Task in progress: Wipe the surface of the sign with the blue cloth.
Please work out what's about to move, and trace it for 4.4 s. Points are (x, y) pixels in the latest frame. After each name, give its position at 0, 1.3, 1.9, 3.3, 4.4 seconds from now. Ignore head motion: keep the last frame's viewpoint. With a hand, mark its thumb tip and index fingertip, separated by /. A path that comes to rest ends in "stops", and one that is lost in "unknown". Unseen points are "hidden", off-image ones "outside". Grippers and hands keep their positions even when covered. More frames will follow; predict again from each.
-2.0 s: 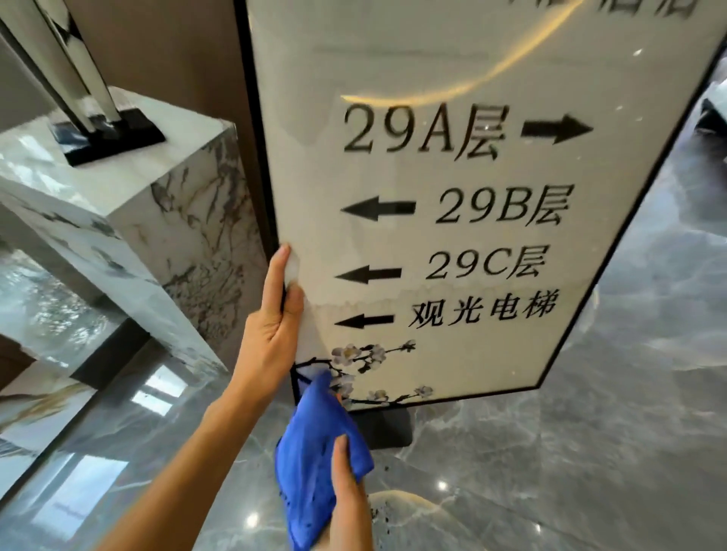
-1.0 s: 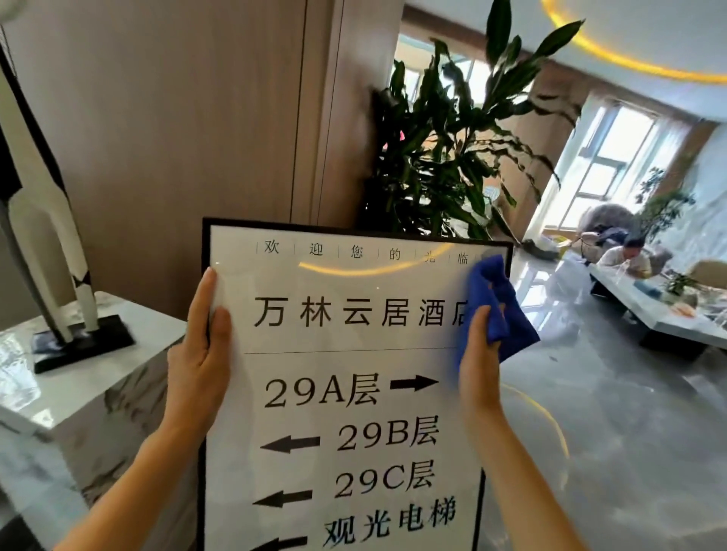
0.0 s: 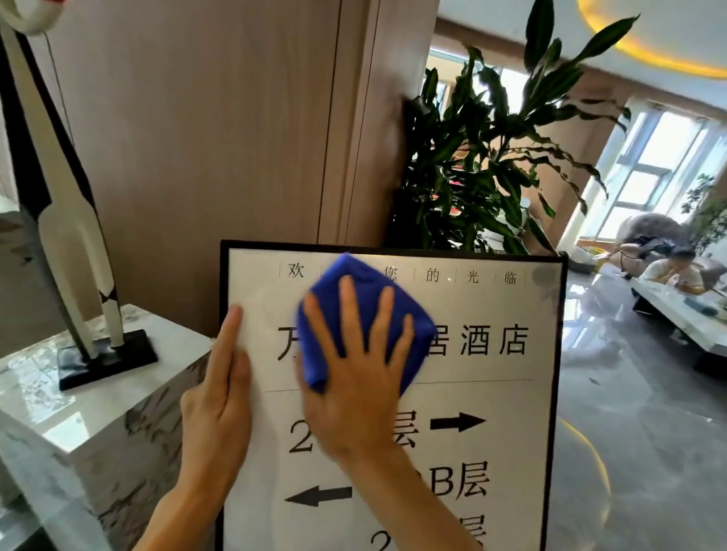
blue cloth: (361, 320) (299, 323) (486, 311) (487, 429) (450, 514)
left hand: (241, 355)/(234, 311) (245, 356)/(243, 312) (247, 349)/(243, 308) (242, 447)/(242, 413) (235, 538)/(235, 500)
right hand: (301, 350)/(317, 293) (257, 358)/(263, 298) (463, 324)/(476, 279) (464, 437)/(468, 392) (431, 528)/(436, 477)

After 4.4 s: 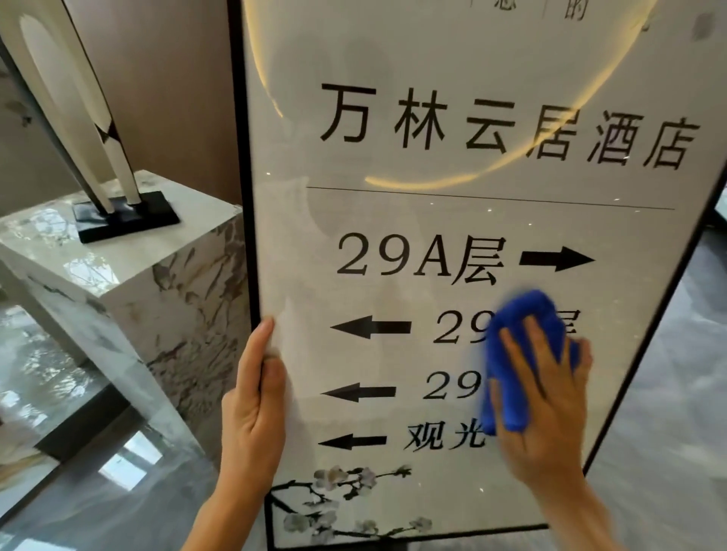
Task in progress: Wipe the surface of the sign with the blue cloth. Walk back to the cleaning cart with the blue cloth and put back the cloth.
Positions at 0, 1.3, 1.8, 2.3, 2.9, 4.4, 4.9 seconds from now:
blue cloth: (525, 358) hidden hidden hidden hidden outside (662, 515)

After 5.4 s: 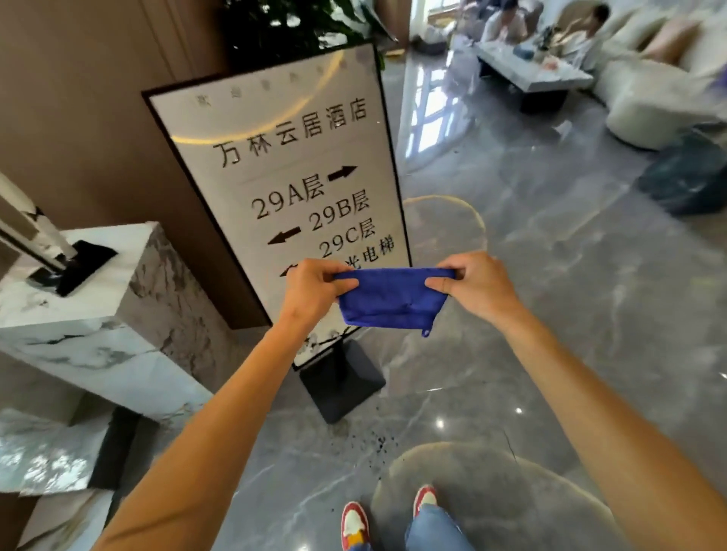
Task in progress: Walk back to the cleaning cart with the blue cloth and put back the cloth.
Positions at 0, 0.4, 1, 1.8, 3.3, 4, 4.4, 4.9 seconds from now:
blue cloth: (392, 298) (490, 344) outside outside hidden hidden hidden hidden
left hand: (350, 283)/(349, 271) (448, 319)/(450, 306) outside outside unknown
right hand: (429, 282)/(432, 282) (540, 341)/(539, 336) outside outside unknown

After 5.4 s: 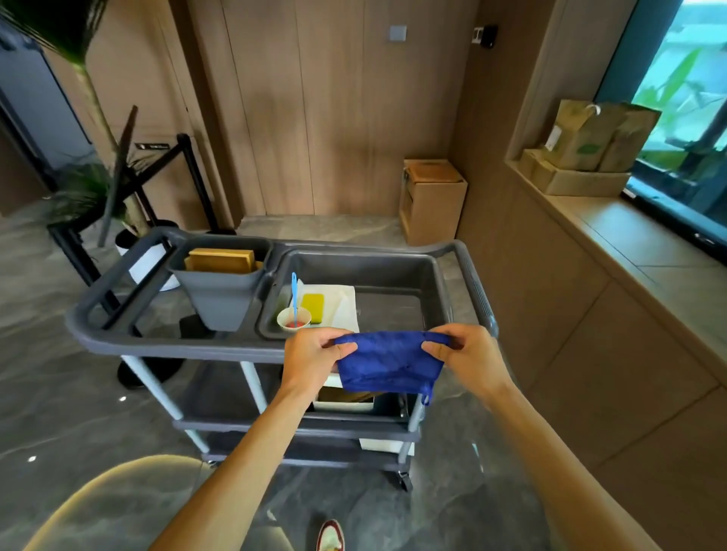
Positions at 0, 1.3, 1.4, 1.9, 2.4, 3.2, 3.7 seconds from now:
blue cloth: (390, 361) (387, 279) (389, 282) (383, 303) (383, 313) stops
left hand: (348, 347)/(353, 335) (370, 283)/(369, 264) (372, 288)/(371, 269) (368, 310)/(366, 293) (364, 324)/(361, 299) (377, 311)/(372, 301) (374, 309)/(371, 298)
right hand: (423, 346)/(423, 339) (405, 286)/(403, 266) (405, 288)/(404, 268) (400, 310)/(398, 291) (401, 326)/(400, 301) (386, 314)/(394, 302) (394, 307)/(400, 300)

